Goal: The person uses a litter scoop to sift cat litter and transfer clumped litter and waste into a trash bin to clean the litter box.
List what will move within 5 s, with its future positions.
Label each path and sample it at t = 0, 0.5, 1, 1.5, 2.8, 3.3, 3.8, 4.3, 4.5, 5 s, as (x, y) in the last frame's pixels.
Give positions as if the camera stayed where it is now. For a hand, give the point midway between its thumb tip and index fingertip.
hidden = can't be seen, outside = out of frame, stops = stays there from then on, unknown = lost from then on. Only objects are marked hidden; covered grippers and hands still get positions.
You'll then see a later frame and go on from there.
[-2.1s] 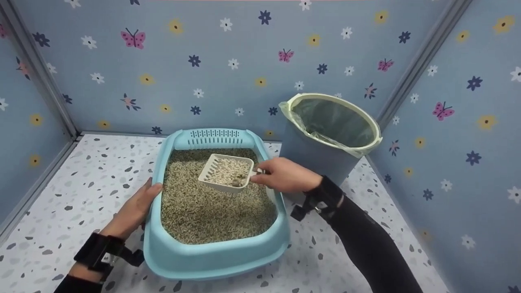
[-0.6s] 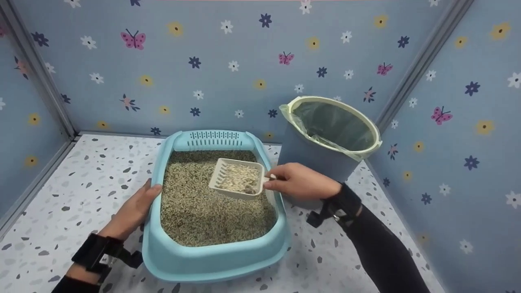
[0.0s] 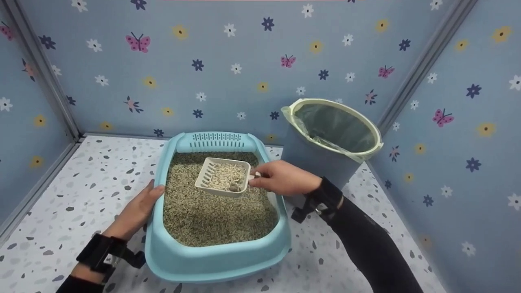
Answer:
beige slotted litter scoop: (227, 177) (246, 181) (259, 186) (234, 179) (240, 183) (235, 182) (224, 182) (242, 186) (236, 181) (230, 181)
right hand: (251, 181) (264, 186) (274, 191) (256, 184) (259, 188) (257, 187) (249, 186) (263, 186) (258, 184) (255, 183)

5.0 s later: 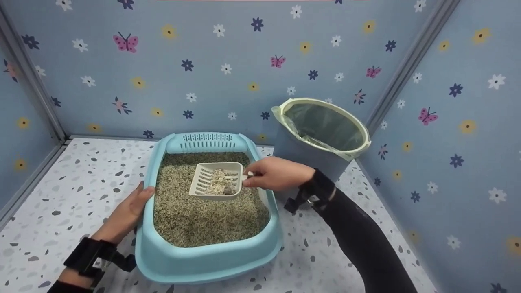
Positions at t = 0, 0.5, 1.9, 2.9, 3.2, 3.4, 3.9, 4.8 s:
beige slotted litter scoop: (221, 181) (222, 182) (242, 185) (225, 183) (254, 185) (228, 186) (228, 184) (260, 126)
right hand: (246, 182) (244, 184) (255, 186) (246, 185) (266, 188) (248, 187) (243, 186) (277, 140)

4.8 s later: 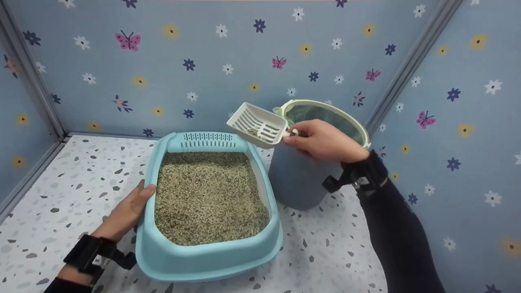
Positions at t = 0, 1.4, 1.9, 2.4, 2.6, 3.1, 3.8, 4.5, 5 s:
beige slotted litter scoop: (262, 126) (317, 118) (317, 119) (292, 102) (249, 130) (214, 171) (205, 188) stops
right hand: (279, 140) (336, 127) (341, 123) (306, 124) (270, 142) (230, 175) (221, 196) (223, 178) (261, 171)

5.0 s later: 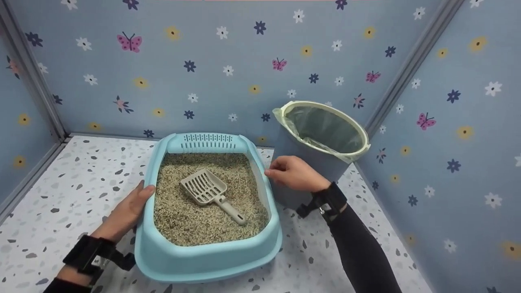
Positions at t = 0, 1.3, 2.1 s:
light blue litter box: (208, 207) (206, 203) (194, 199)
left hand: (142, 178) (153, 201) (120, 205)
right hand: (261, 172) (259, 194) (254, 185)

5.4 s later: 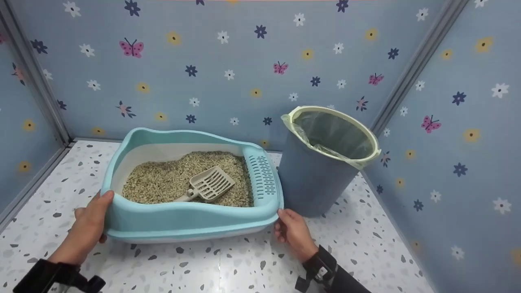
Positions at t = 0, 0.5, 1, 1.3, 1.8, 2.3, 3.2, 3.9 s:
left hand: (100, 184) (104, 199) (98, 183) (120, 195) (117, 182) (135, 191) (144, 189) (143, 192)
right hand: (271, 209) (271, 198) (261, 212) (265, 197) (256, 212) (265, 197) (272, 200) (269, 196)

